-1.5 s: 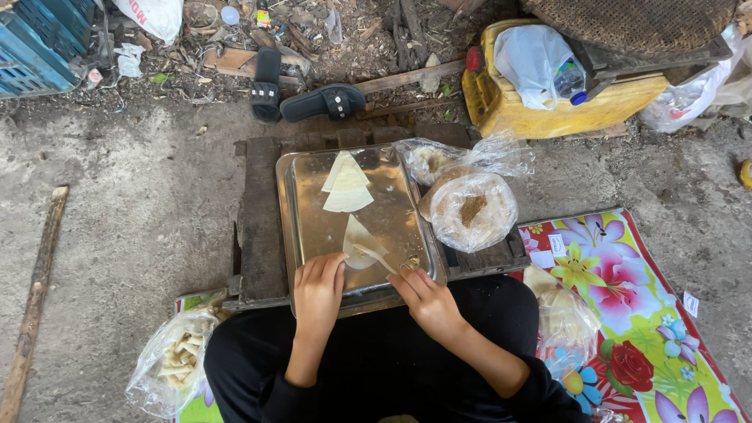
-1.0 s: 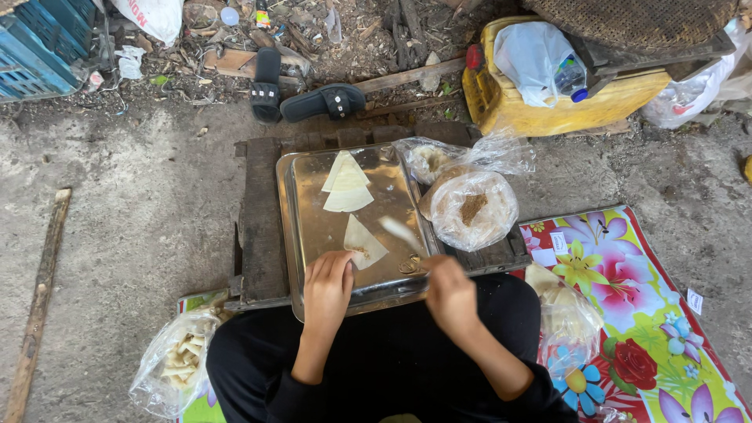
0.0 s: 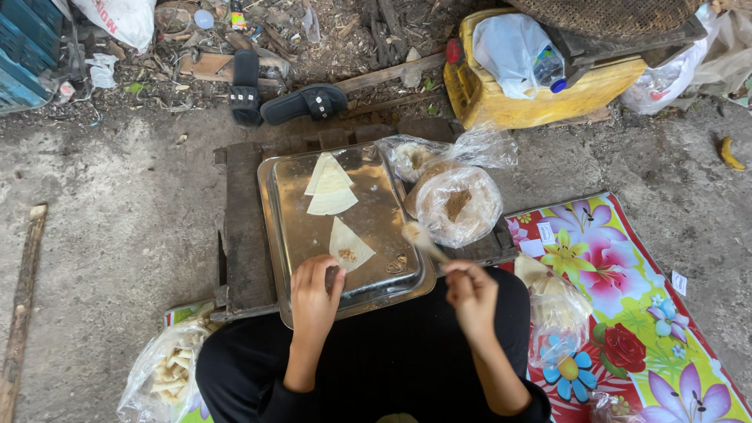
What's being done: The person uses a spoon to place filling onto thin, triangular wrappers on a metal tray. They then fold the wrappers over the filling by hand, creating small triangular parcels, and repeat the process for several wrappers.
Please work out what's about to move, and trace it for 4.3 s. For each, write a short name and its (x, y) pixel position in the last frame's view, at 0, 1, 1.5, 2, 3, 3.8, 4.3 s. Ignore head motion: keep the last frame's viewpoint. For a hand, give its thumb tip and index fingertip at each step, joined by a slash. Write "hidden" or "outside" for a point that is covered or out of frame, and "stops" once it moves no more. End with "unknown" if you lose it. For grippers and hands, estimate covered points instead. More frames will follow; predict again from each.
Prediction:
small pale plastic spoon: (428, 244) (431, 238) (457, 216) stops
left hand: (343, 271)/(333, 264) (340, 269)/(337, 257) (341, 271)/(340, 263) (339, 272)/(339, 262) (341, 271)/(342, 260) (334, 248)/(332, 245) (333, 248)/(335, 245)
right hand: (458, 272)/(447, 269) (464, 267)/(453, 263) (470, 229)/(470, 220) (459, 238)/(475, 215) (355, 262)/(354, 238) (352, 246)/(347, 240) (346, 244)/(344, 240)

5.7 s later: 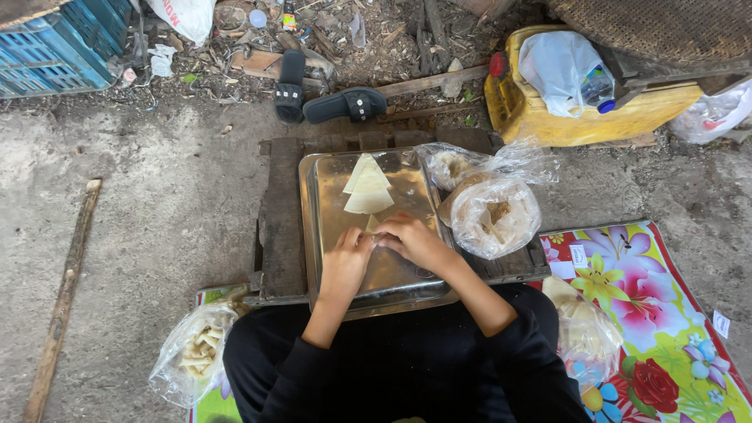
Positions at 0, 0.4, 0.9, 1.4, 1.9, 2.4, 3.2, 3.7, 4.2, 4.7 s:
thin triangular wrapper: (372, 231) (372, 230) (374, 229) (375, 227) (374, 226) (375, 224) (373, 221) (370, 215) (358, 208) (194, 376)
left hand: (373, 244)/(367, 244) (365, 245)/(366, 241) (364, 246)/(368, 240) (365, 245)/(371, 230) (372, 238)/(370, 230) (370, 240)/(369, 233) (364, 233)/(366, 220) (363, 229)/(365, 219) (355, 211)/(351, 193) (196, 361)/(182, 381)
right hand: (379, 244)/(377, 234) (377, 249)/(378, 236) (379, 241)/(378, 236) (383, 239)/(382, 233) (381, 234)/(383, 231) (382, 235)/(380, 228) (379, 227)/(378, 220) (379, 226)/(378, 220) (452, 212)/(447, 201) (491, 232)/(495, 230)

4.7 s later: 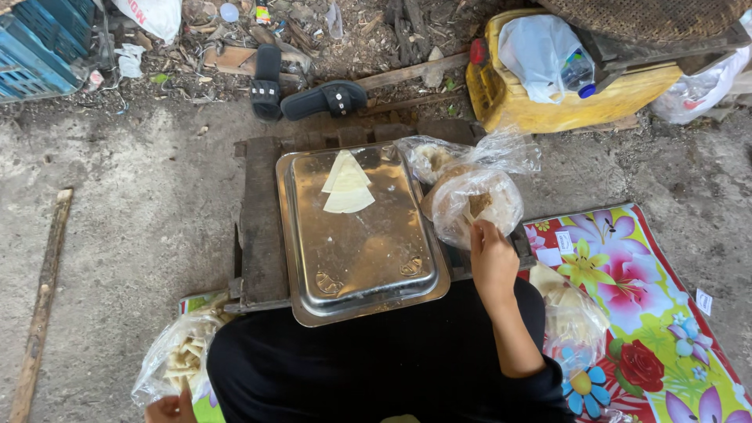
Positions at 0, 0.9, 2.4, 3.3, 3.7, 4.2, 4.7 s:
small pale plastic spoon: (472, 221) (495, 226) (373, 266) (475, 233) (480, 216) (473, 226) (473, 226)
thin triangular wrapper: (348, 195) (358, 195) (352, 257) stops
left hand: (186, 371)/(172, 392) (346, 219)/(329, 203) (334, 282)/(337, 271) (339, 277)/(342, 267) (345, 281)/(349, 268) stops
right hand: (474, 227)/(479, 225) (520, 242)/(513, 239) (406, 285)/(392, 272) (504, 253)/(498, 251) (497, 236)/(493, 221) (471, 238)/(481, 216) (388, 274)/(403, 265)

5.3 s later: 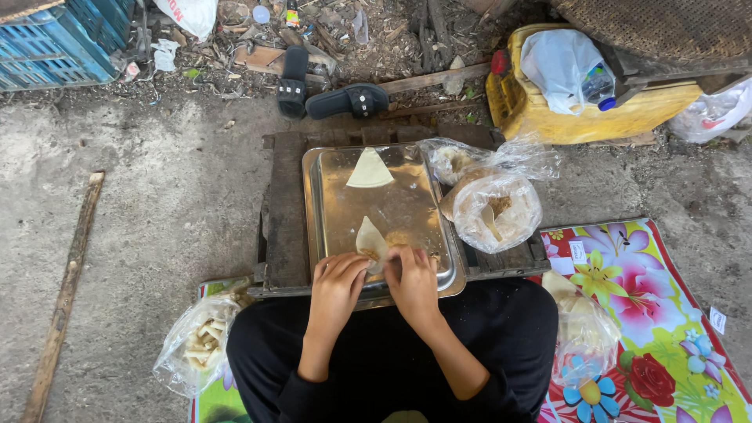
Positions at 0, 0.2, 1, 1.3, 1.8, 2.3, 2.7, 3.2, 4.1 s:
left hand: (365, 270)/(367, 262) (366, 270)/(367, 263) (364, 273)/(367, 260) (361, 276)/(367, 262) (364, 263)/(365, 257) (362, 253)/(360, 246) (360, 238)/(359, 237) (359, 240)/(362, 234) (361, 253)/(366, 243)
right hand: (387, 266)/(392, 254) (378, 269)/(382, 249) (379, 276)/(380, 253) (377, 277)/(376, 254) (376, 277)/(372, 257) (376, 261)/(375, 251) (377, 242)/(378, 238) (377, 238)/(380, 235) (374, 253)/(377, 246)

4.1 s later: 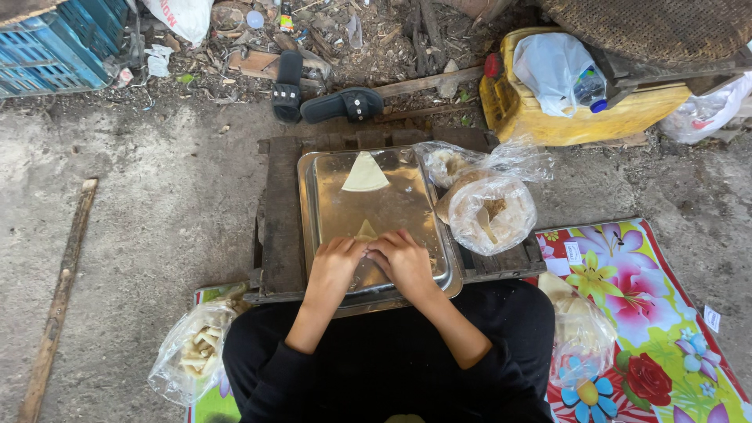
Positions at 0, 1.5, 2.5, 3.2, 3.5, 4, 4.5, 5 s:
thin triangular wrapper: (367, 239) (367, 236) (365, 231) (360, 227) (360, 226) (360, 223) (320, 228) (193, 356)
left hand: (357, 256)/(362, 246) (362, 248)/(356, 245) (354, 244)/(358, 235) (357, 236)/(357, 229) (357, 237)/(359, 221) (358, 237)/(358, 217) (312, 243)/(302, 227) (194, 355)/(181, 363)
right hand: (370, 255)/(372, 248) (370, 252)/(370, 240) (370, 237)/(368, 232) (367, 230)/(366, 227) (367, 231)/(366, 225) (375, 229)/(368, 218) (469, 238)/(468, 220) (491, 233)/(495, 227)

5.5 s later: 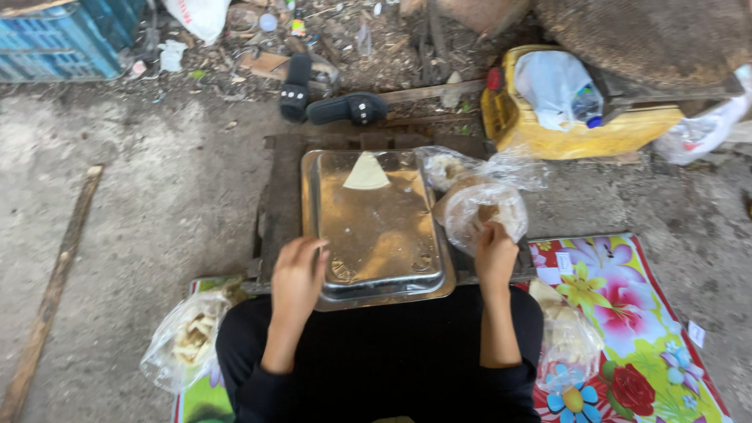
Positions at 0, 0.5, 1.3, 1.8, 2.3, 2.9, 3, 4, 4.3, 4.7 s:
small pale plastic spoon: (484, 223) (497, 227) (419, 256) (415, 255) (417, 254) (416, 254) (418, 254) (495, 222) stops
thin triangular wrapper: (367, 174) (374, 170) (401, 251) stops
left hand: (325, 255)/(321, 243) (370, 190)/(368, 185) (395, 277)/(390, 262) (373, 268)/(364, 259) (376, 270)/(366, 259) (376, 269)/(368, 259) (375, 271)/(368, 263) (379, 272)/(371, 262) stops
right hand: (491, 226)/(487, 223) (518, 242)/(511, 239) (449, 267)/(443, 263) (445, 272)/(441, 264) (447, 272)/(443, 265) (446, 273)/(442, 266) (447, 272)/(443, 265) (514, 236)/(521, 219) (498, 239)/(522, 224) (409, 271)/(408, 263)

